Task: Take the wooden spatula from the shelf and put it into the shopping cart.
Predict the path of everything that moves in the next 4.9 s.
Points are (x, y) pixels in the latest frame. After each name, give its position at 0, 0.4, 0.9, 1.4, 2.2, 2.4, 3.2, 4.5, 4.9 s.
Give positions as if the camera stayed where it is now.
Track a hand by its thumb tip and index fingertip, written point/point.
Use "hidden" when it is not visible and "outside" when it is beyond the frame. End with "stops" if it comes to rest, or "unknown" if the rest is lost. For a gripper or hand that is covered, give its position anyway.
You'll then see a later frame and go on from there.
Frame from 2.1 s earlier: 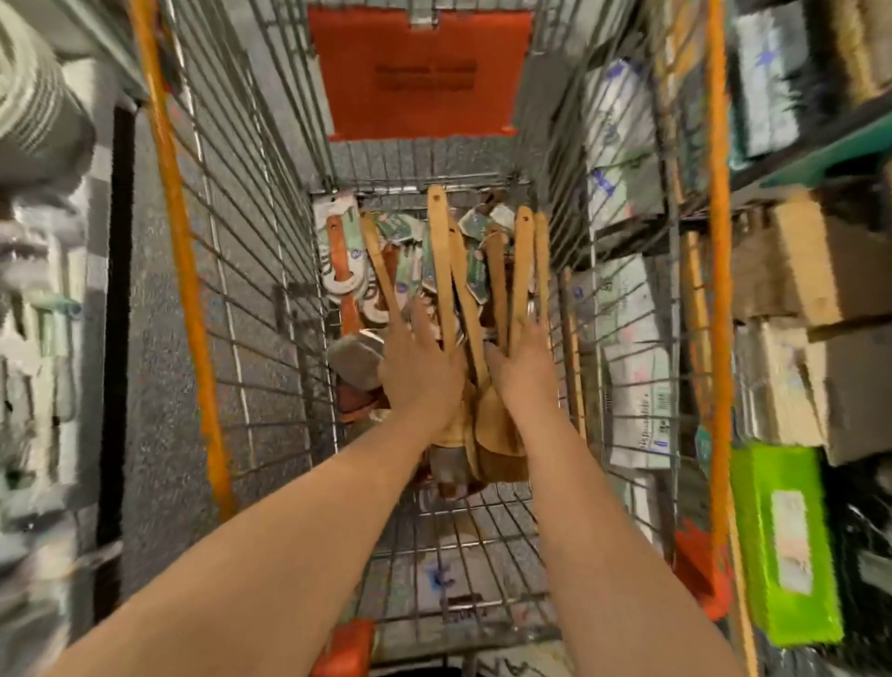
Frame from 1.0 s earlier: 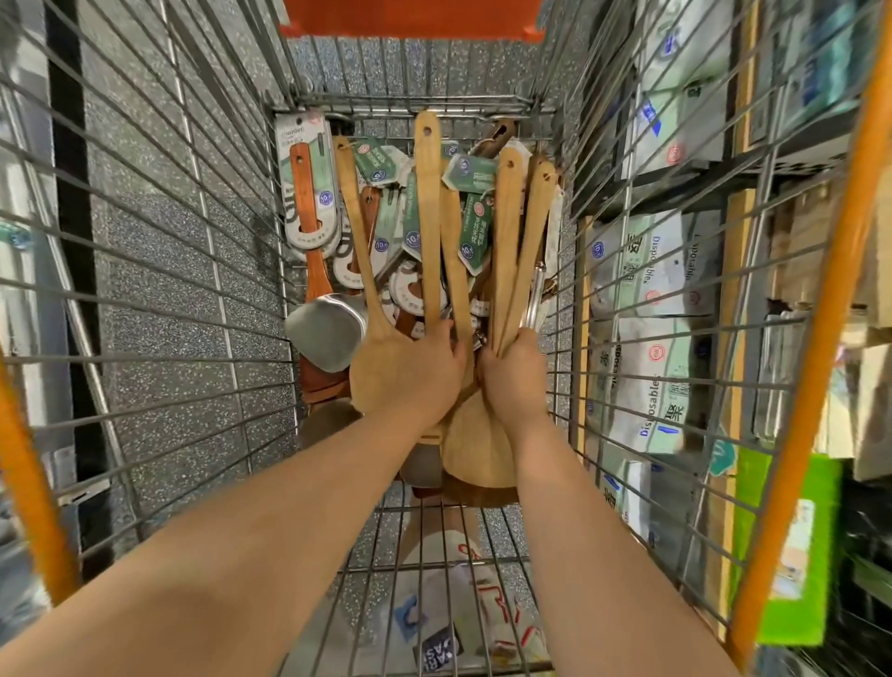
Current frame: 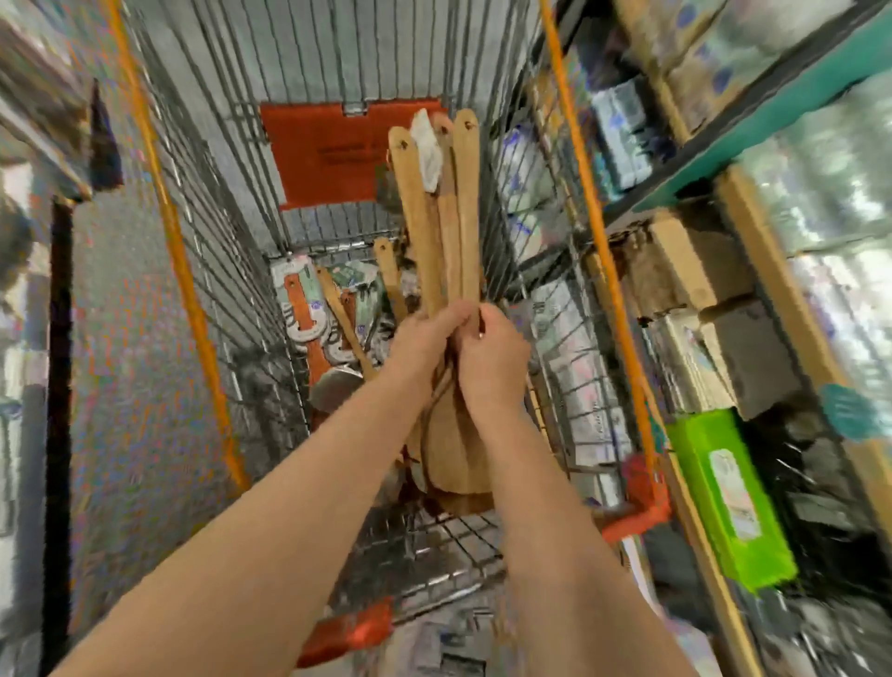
light wooden spatula: (467, 321) outside hidden hidden hidden hidden hidden hidden hidden
pale grained wooden spatula: (454, 321) (703, 438) hidden hidden hidden hidden hidden hidden hidden
dark wooden spatula: (452, 335) (705, 506) hidden hidden hidden hidden hidden hidden hidden
broad golden wooden spatula: (438, 314) (665, 400) hidden hidden hidden hidden hidden hidden hidden
left hand: (473, 307)/(473, 315) (772, 406)/(757, 411) unknown
right hand: (469, 313)/(461, 309) (736, 435)/(705, 454) unknown

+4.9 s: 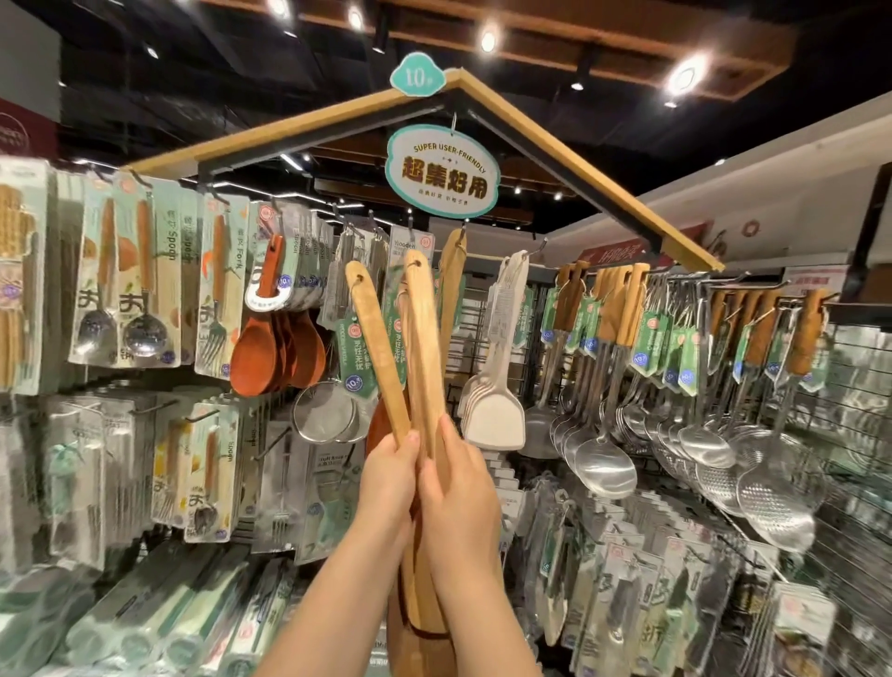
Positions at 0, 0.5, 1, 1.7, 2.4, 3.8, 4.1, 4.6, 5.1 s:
pale grained wooden spatula: (432, 447) (465, 396) (462, 393) (436, 358) (436, 358) (436, 358) (436, 358) (436, 358) hidden
dark wooden spatula: (414, 510) (400, 442) (393, 447) (371, 434) (458, 484) (453, 398) (455, 396) (453, 394) (439, 368)
broad golden wooden spatula: (404, 447) (387, 427) (380, 431) (361, 448) (435, 460) (371, 440) (372, 439) (373, 442) (372, 415)
left hand: (413, 433)/(433, 431) (392, 408)/(409, 410) (387, 408)/(402, 410) (367, 418)/(382, 425) (443, 439)/(458, 432) (371, 398)/(389, 403) (375, 403)/(394, 408) (373, 403)/(391, 406) (383, 375)/(393, 381)
right hand: (426, 454)/(438, 405) (455, 407)/(470, 360) (452, 406)/(466, 361) (439, 428)/(476, 390) (451, 487)/(461, 431) (451, 387)/(464, 339) (453, 385)/(464, 335) (450, 382)/(460, 333) (437, 403)/(454, 350)

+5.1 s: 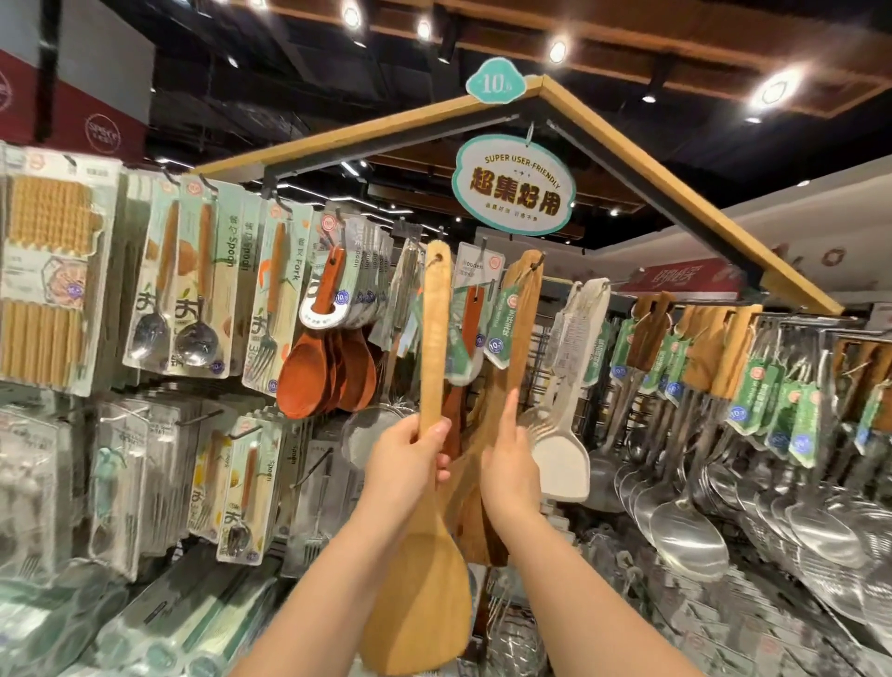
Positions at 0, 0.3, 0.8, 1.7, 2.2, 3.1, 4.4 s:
dark wooden spatula: (507, 412) (499, 394) (528, 385) hidden hidden hidden hidden
broad golden wooden spatula: (428, 461) (443, 432) (507, 462) (552, 462) (553, 457) (523, 417) (528, 418)
left hand: (444, 416)/(454, 422) (459, 403)/(467, 407) (515, 423)/(524, 433) (541, 414)/(562, 420) (534, 405)/(560, 415) (507, 415)/(520, 433) (473, 546)/(471, 533)
right hand: (495, 444)/(520, 386) (491, 432)/(512, 378) (539, 419)/(554, 391) (542, 469)/(533, 460) (549, 458)/(540, 456) (509, 444)/(508, 462) (506, 518)/(506, 503)

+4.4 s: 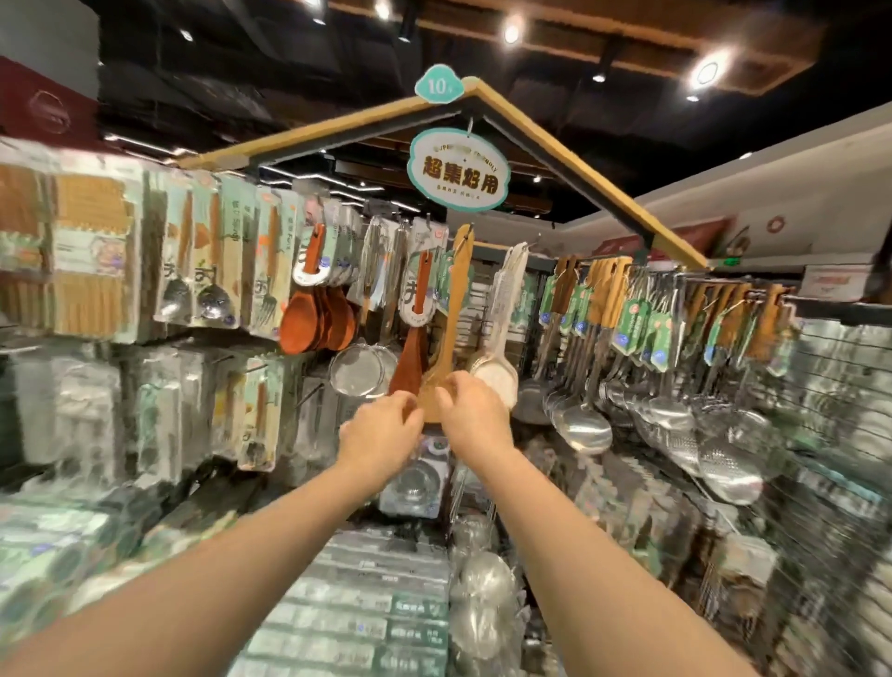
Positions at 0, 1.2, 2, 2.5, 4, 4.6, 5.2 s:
flat wooden spatula: hidden hidden hidden hidden outside (413, 626) (418, 435)
flat wooden spatula: hidden hidden hidden hidden hidden outside (400, 435)

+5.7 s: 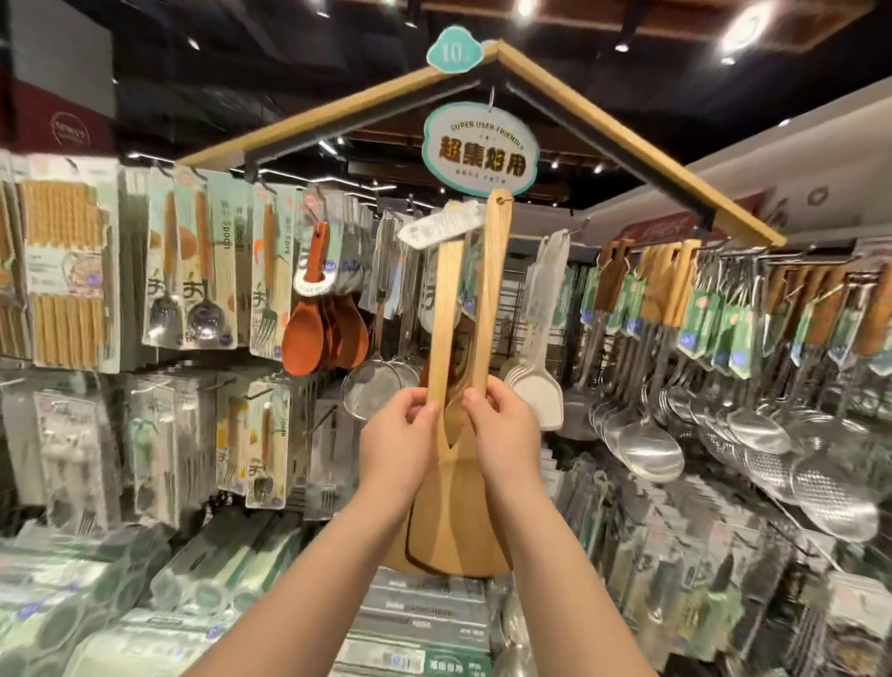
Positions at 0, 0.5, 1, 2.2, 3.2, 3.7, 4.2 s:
flat wooden spatula: (478, 388) (502, 354) (492, 367) (479, 339) hidden hidden hidden
flat wooden spatula: (436, 398) (451, 360) (446, 361) (438, 344) (480, 352) (480, 359) (484, 334)
left hand: (432, 398)/(441, 393) (445, 367)/(453, 364) (438, 371)/(446, 367) (424, 368)/(428, 361) (468, 393)/(478, 381) (470, 390)/(480, 381) (463, 391)/(469, 394)
right hand: (469, 389)/(457, 401) (492, 356)/(477, 365) (484, 375)/(470, 386) (473, 361)/(466, 359) (475, 353)/(474, 350) (476, 350)/(477, 349) (487, 341)/(485, 348)

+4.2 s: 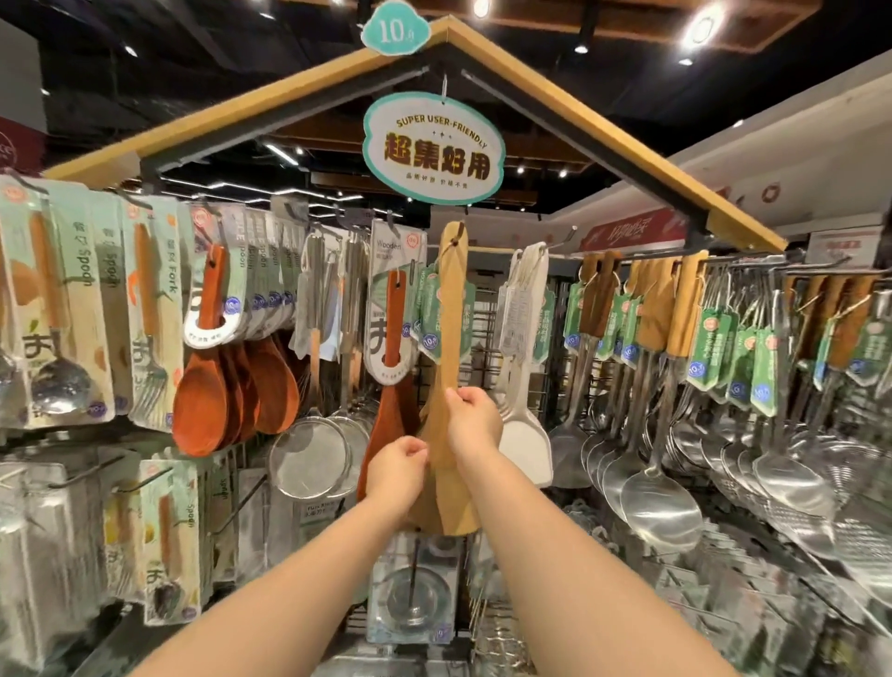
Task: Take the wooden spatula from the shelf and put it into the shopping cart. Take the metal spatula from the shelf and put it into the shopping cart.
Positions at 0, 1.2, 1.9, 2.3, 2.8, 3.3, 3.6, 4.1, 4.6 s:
flat wooden spatula: (447, 384) (441, 538) stops

